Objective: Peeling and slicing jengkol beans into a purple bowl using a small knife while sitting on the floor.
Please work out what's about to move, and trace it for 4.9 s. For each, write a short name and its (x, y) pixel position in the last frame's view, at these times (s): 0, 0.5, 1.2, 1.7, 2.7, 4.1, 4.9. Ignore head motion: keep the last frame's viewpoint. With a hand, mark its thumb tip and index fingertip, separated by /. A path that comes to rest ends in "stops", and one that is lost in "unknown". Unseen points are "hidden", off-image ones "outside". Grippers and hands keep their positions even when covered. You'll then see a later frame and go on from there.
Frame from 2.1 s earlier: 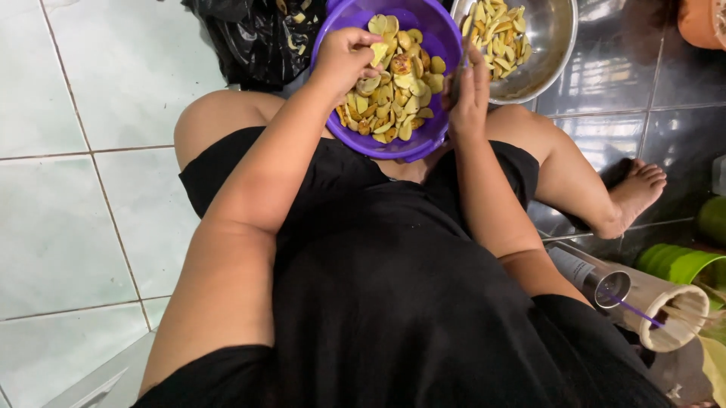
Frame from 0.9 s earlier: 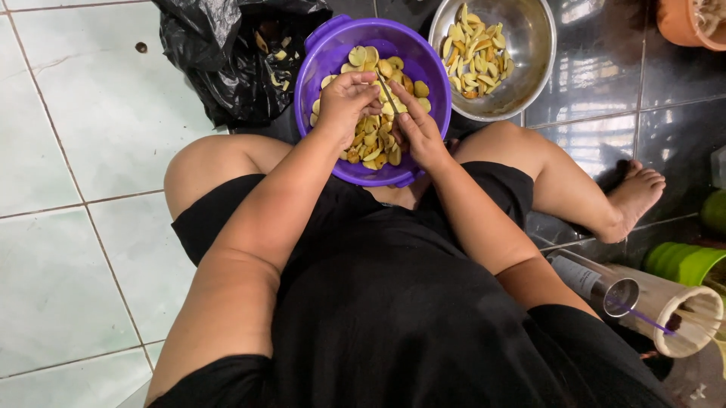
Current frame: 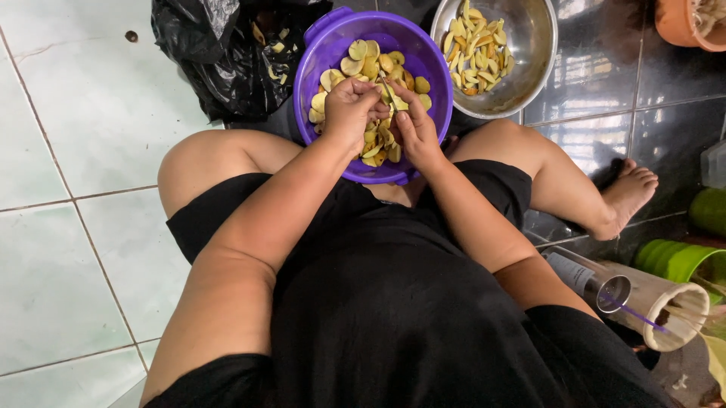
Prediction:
small teal knife: (392, 102) (389, 104) (387, 102) (381, 103) (380, 101) (382, 99) (485, 91)
left hand: (377, 91)/(374, 87) (376, 91)/(371, 94) (375, 95)/(370, 98) (372, 96)/(368, 97) (371, 97)/(366, 99) (379, 98)/(373, 104) (473, 46)/(477, 30)
right hand: (399, 113)/(393, 85) (403, 111)/(392, 88) (398, 110)/(389, 89) (394, 110)/(386, 91) (394, 109)/(383, 90) (395, 106)/(384, 87) (504, 80)/(524, 71)

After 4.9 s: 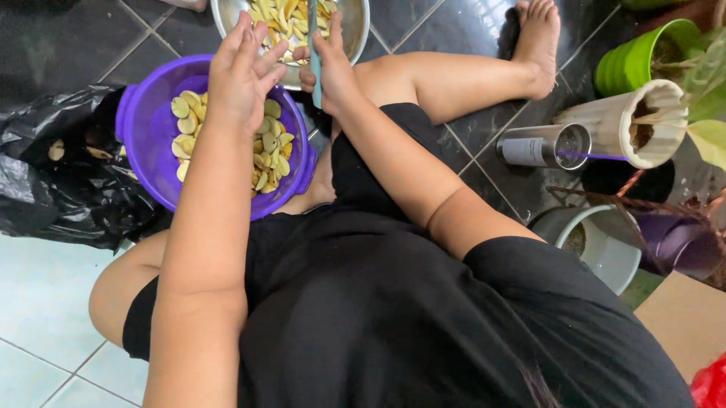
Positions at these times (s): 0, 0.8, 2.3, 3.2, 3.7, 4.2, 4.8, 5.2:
small teal knife: (314, 54) (282, 50) (205, 134) (204, 133) (205, 139) (206, 136) (204, 134) (208, 129)
yellow jengkol bean: hidden (213, 150) (219, 130) (212, 126) stops
left hand: (245, 35)/(247, 14) (205, 144)/(208, 139) (197, 133)/(191, 131) (200, 126)/(211, 125) (202, 134)/(212, 137) (202, 136)/(212, 143) (199, 135)/(210, 145) (200, 130)/(212, 142)
right hand: (317, 36)/(337, 11) (278, 53)/(268, 35) (222, 141)/(201, 119) (222, 134)/(195, 114) (215, 137)/(188, 117) (220, 135)/(196, 122) (222, 132)/(198, 120) (221, 125)/(202, 117)

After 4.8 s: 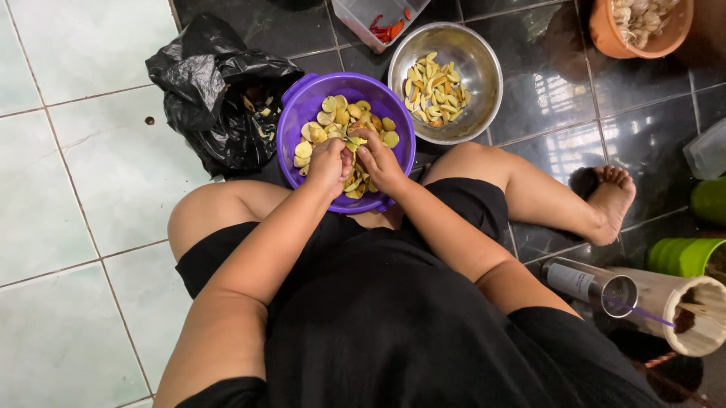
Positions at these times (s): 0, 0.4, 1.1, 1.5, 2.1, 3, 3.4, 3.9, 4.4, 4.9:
small teal knife: (349, 142) (355, 140) (443, 100) (410, 100) (408, 100) (366, 133) (345, 141) stops
left hand: (344, 141)/(347, 152) (347, 138)/(351, 150) (332, 88)/(329, 86) (321, 159)/(319, 151) (320, 154)/(327, 147) (322, 139)/(328, 127) (329, 136)/(329, 123) (327, 131)/(329, 122) (327, 130)/(328, 127) (331, 133)/(331, 131)
right hand: (362, 147)/(351, 130) (367, 142)/(357, 130) (443, 103)/(457, 87) (406, 116)/(411, 91) (402, 117)/(403, 97) (369, 142)/(362, 117) (354, 148)/(343, 127) (355, 147)/(346, 126) stops

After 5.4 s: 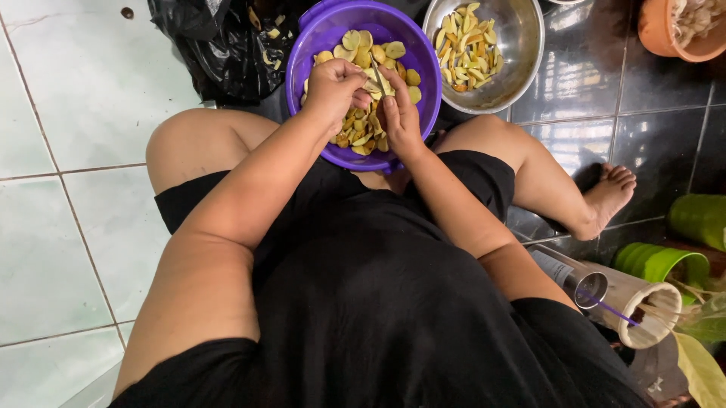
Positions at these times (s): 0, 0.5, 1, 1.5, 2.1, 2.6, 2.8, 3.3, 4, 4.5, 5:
small teal knife: (380, 85) (380, 84) (381, 80) (416, 72) (485, 63) (488, 71) (459, 62) (380, 83) (384, 81) (374, 85) (374, 83)
yellow jengkol bean: (375, 82) (377, 84) (382, 90) (363, 98) (359, 68) (350, 57) (350, 61) (364, 68) (367, 71) stops
left hand: (363, 76)/(363, 76) (362, 78)/(364, 80) (371, 84)/(368, 86) (361, 91)/(364, 84) (352, 67)/(352, 56) (336, 55)/(334, 55) (341, 58)/(340, 54) (357, 69)/(358, 55) (359, 73)/(363, 58) (353, 68)/(352, 67) (355, 69)/(354, 70)
right hand: (387, 97)/(385, 68) (387, 97)/(384, 69) (390, 97)/(387, 75) (428, 76)/(419, 66) (495, 63)/(511, 43) (503, 68)/(481, 70) (462, 64)/(465, 41) (391, 98)/(382, 69) (396, 92)/(379, 70) (384, 99)/(376, 69) (383, 100)/(375, 71)

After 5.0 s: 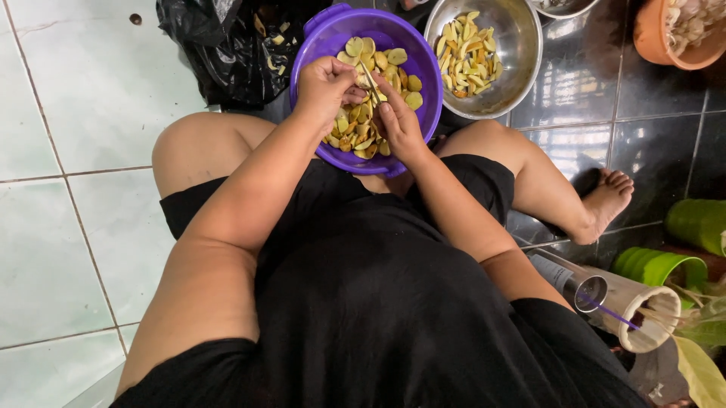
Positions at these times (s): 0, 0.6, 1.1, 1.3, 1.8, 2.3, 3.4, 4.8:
small teal knife: (373, 87) (371, 90) (374, 86) (373, 88) (371, 92) (410, 86) (417, 82) (367, 66)
yellow jengkol bean: (365, 78) (376, 87) (377, 86) (377, 89) (376, 95) (357, 69) hidden hidden
left hand: (354, 73)/(353, 74) (359, 83)/(360, 77) (363, 83)/(369, 91) (362, 88)/(372, 90) (369, 97)/(363, 111) (349, 65)/(361, 63) (371, 120)/(365, 118) (339, 37)/(348, 23)
right hand: (383, 104)/(375, 76) (381, 103)/(379, 80) (382, 103)/(381, 73) (381, 103)/(379, 78) (379, 107)/(376, 84) (422, 82)/(406, 72) (428, 78)/(416, 78) (376, 76)/(365, 46)

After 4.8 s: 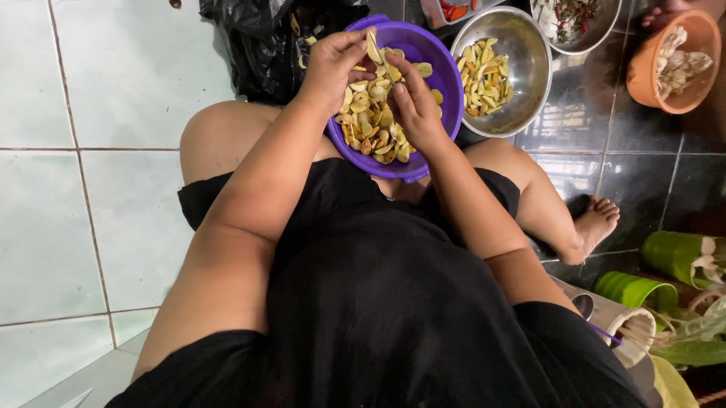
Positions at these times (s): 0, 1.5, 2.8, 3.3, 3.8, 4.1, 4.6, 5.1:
small teal knife: (389, 75) (349, 26) (350, 34) (349, 31) (348, 29) (348, 30) (347, 29) (350, 22)
yellow jengkol bean: (373, 48) (340, 18) (346, 18) (345, 16) (347, 23) stops
left hand: (365, 45)/(374, 34) (330, 19)/(332, 14) (335, 23)/(334, 21) (334, 20)/(334, 20) (338, 26)/(330, 35) (338, 30)/(335, 31) stops
right hand: (397, 85)/(389, 57) (364, 45)/(351, 23) (368, 56)/(356, 22) (363, 53)/(354, 22) (361, 53)/(355, 19) (360, 53)/(355, 15) (360, 48)/(353, 11) (360, 39)/(354, 11)

